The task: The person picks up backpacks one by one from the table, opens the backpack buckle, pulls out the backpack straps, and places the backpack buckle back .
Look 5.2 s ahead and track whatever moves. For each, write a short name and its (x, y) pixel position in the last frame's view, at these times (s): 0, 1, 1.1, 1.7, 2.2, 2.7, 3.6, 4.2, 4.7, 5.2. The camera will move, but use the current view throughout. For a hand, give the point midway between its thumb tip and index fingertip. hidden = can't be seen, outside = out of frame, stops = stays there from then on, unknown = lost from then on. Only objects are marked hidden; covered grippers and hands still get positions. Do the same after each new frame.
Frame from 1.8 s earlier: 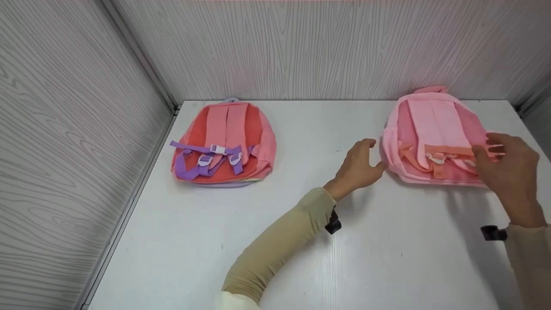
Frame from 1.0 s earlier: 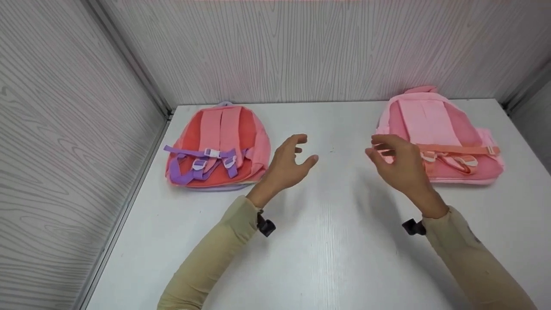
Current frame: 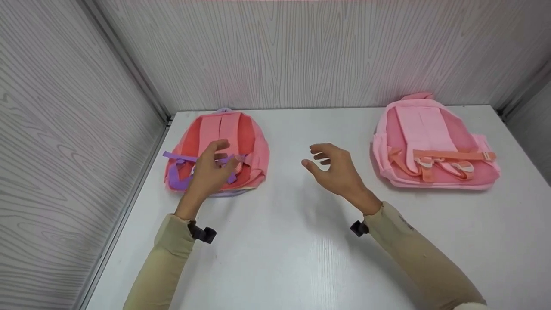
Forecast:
coral backpack with purple straps: (218, 152) (218, 152) (218, 152) (218, 152) (219, 153) (223, 154) (237, 159) (253, 162) (268, 164) (282, 166)
left hand: (231, 147) (175, 153) (171, 155) (160, 169) (165, 171) (169, 174) (185, 181) (201, 182) (217, 185) (231, 188)
right hand: (303, 153) (277, 158) (275, 159) (261, 164) (256, 165) (260, 167) (273, 167) (290, 170) (306, 175) (321, 178)

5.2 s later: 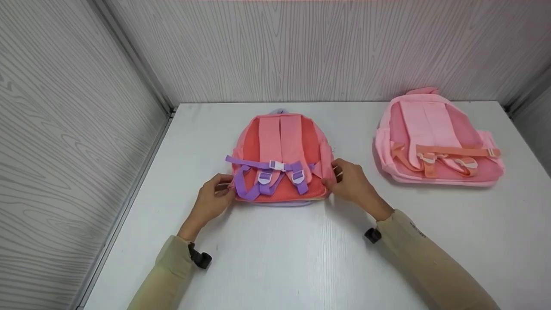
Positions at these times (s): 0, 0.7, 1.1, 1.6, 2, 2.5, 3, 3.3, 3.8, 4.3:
coral backpack with purple straps: (283, 159) (303, 162) (311, 164) (323, 165) stops
left hand: (233, 181) (252, 183) (261, 185) (272, 187) (269, 184) (266, 170) (283, 164) (291, 164) (306, 166) (313, 168)
right hand: (322, 172) (345, 179) (355, 181) (366, 181) (369, 178) (366, 164) (342, 163) (332, 166) (321, 168) (317, 171)

